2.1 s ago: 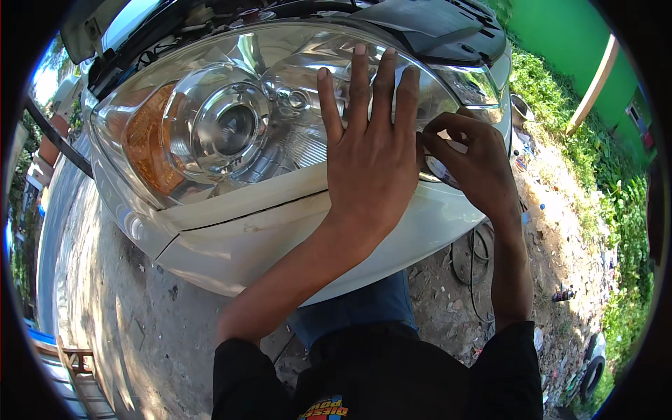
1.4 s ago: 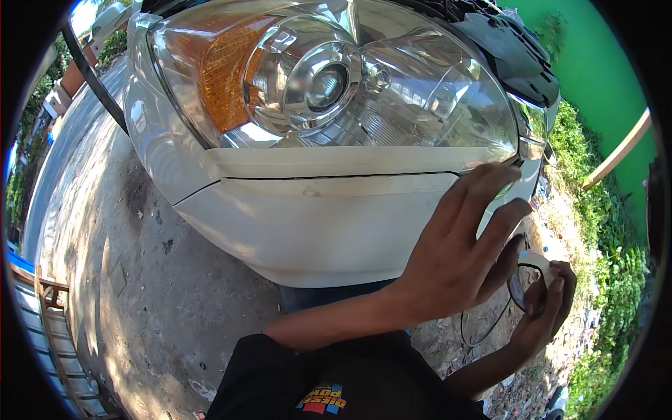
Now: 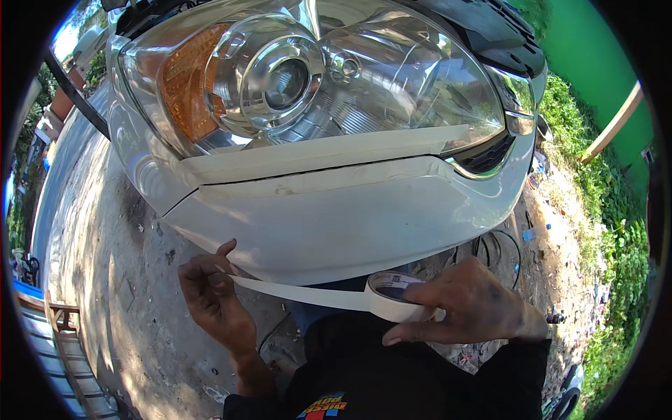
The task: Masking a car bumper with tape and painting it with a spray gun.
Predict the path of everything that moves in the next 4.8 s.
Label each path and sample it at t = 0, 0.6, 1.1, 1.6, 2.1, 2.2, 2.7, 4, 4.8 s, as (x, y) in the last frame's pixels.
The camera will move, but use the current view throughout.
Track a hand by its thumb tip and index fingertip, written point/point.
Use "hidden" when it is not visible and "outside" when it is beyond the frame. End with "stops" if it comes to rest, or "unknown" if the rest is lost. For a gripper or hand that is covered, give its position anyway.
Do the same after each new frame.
roll of masking tape: (399, 296) (408, 290) (453, 304) (500, 262) (554, 191) (555, 189) (551, 192) (551, 201) (541, 194)
left hand: (220, 270)/(219, 264) (180, 264)/(170, 270) (177, 237)/(172, 244) (143, 238)/(144, 242) (195, 192)/(189, 201) (193, 194)/(188, 203) unknown
right hand: (399, 343)/(417, 315) (418, 329)/(409, 305) (492, 358)/(480, 340) (506, 304)/(511, 286) (536, 186)/(533, 176) (539, 189)/(538, 181) (532, 192)/(532, 186) (534, 204)/(535, 195) (524, 196)/(521, 187)

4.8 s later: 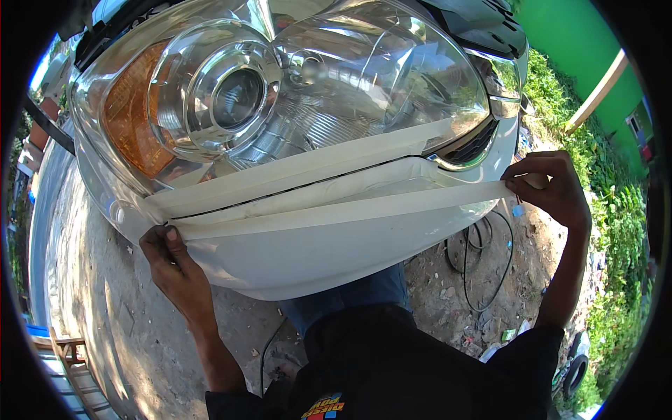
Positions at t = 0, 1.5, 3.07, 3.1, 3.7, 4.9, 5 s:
roll of masking tape: (531, 183) (509, 165) (480, 183) (478, 181) (481, 178) (535, 226) (548, 250)
left hand: (168, 230)/(169, 231) (378, 253)/(401, 222) (434, 233)/(430, 187) (435, 233)/(431, 187) (454, 235)/(448, 192) (455, 232)/(453, 192) (456, 235)/(458, 195)
right hand: (514, 186)/(510, 176) (490, 165)/(493, 156) (462, 186)/(466, 180) (462, 186)/(466, 180) (469, 190)/(477, 185) (522, 207)/(521, 200) (542, 234)/(541, 229)

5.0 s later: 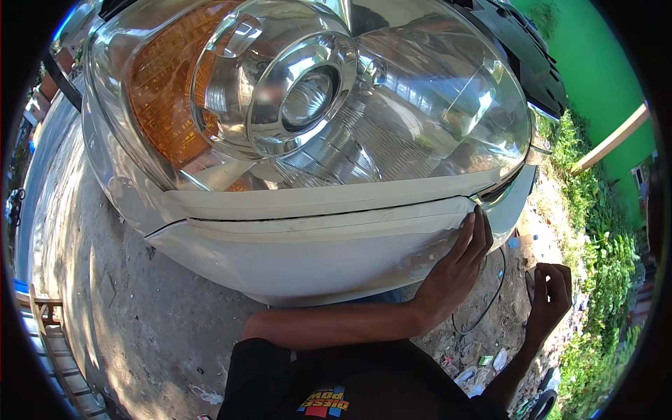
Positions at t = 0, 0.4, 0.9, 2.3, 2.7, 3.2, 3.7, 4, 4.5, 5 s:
roll of masking tape: (544, 288) (464, 306) (352, 347) (450, 307) (461, 302) (508, 277) (519, 244) (518, 241) (514, 233) (510, 227)
left hand: (464, 264)/(473, 226) (455, 324)/(446, 288) (322, 324)/(316, 315) (177, 248)/(184, 253) (178, 242)/(185, 247) (185, 250)/(192, 254) (198, 237)/(198, 242) (202, 238)/(200, 241) (190, 237)/(187, 230) (189, 236)/(179, 226)
right hand: (541, 272)/(541, 268) (456, 307)/(456, 291) (351, 378)/(361, 342) (447, 349)/(454, 336) (460, 336)/(470, 308) (487, 290)/(496, 283) (502, 248)/(512, 243) (499, 242)/(510, 238) (489, 239)/(507, 242) (487, 229)/(504, 234)

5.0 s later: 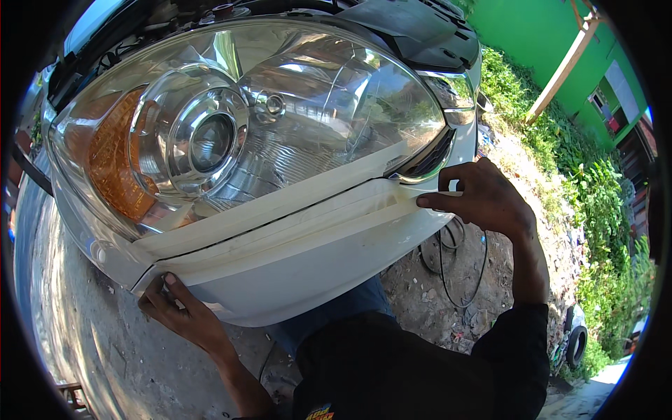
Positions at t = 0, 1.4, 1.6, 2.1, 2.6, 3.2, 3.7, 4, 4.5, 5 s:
roll of masking tape: (452, 191) (484, 197) (491, 190) (485, 183) (469, 194) (475, 208) (492, 216) (483, 205) (438, 215) (421, 207)
left hand: (166, 279)/(157, 273) (372, 263)/(378, 225) (365, 261)/(371, 219) (361, 257)/(361, 213) (363, 258)/(361, 212) (384, 256)/(389, 208) unknown
right hand: (427, 201)/(449, 201) (416, 210)/(436, 205) (420, 211)/(441, 208) (414, 204)/(433, 203) (402, 210)/(421, 208) (406, 211)/(418, 216) (422, 225)/(431, 228) (417, 207)/(432, 202) (421, 212)/(427, 207) (435, 214)/(437, 204)

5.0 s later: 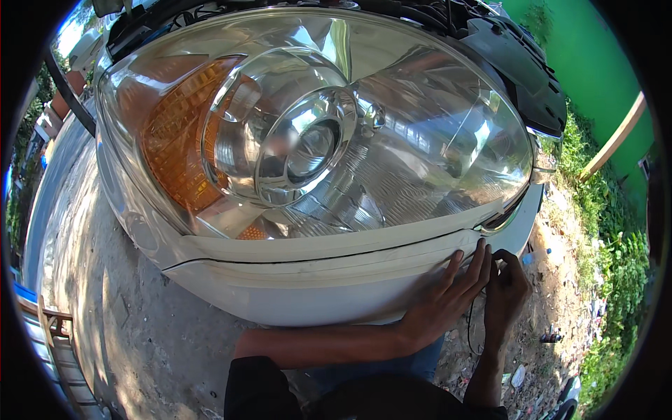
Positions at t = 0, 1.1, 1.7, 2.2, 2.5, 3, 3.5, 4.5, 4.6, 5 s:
roll of masking tape: (500, 269) (586, 215) (528, 55) (518, 57) (526, 55) stops
left hand: (462, 290)/(482, 259) (448, 277)/(470, 251) (457, 286)/(483, 262) (498, 312)/(504, 267) unknown
right hand: (493, 266)/(497, 256) (570, 233)/(603, 208) (513, 81)/(524, 40) (509, 103)/(518, 70) (538, 186)/(541, 165) (520, 393)/(512, 393) (498, 339)/(487, 339) (141, 247)/(156, 251) (120, 234)/(134, 237) (81, 277)/(89, 276)

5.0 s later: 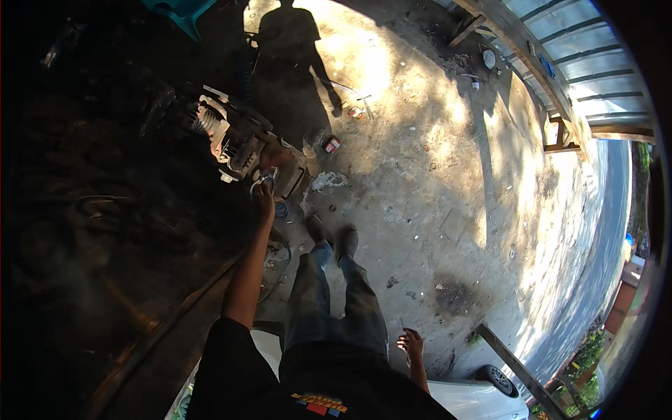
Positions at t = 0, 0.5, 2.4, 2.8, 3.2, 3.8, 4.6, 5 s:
left hand: (263, 181)/(270, 185) (277, 176)/(273, 182) (335, 326)/(336, 322) (347, 344)/(349, 340) (268, 321)/(272, 318) (199, 321)/(207, 318) (203, 306)/(209, 304) (206, 311)/(212, 310)
right hand: (407, 332)/(403, 329) (398, 317)/(399, 316) (267, 329)/(269, 326) (221, 285)/(224, 284) (191, 253)/(196, 249) (135, 279)/(138, 277) (169, 326)/(165, 329) (176, 338)/(175, 341)

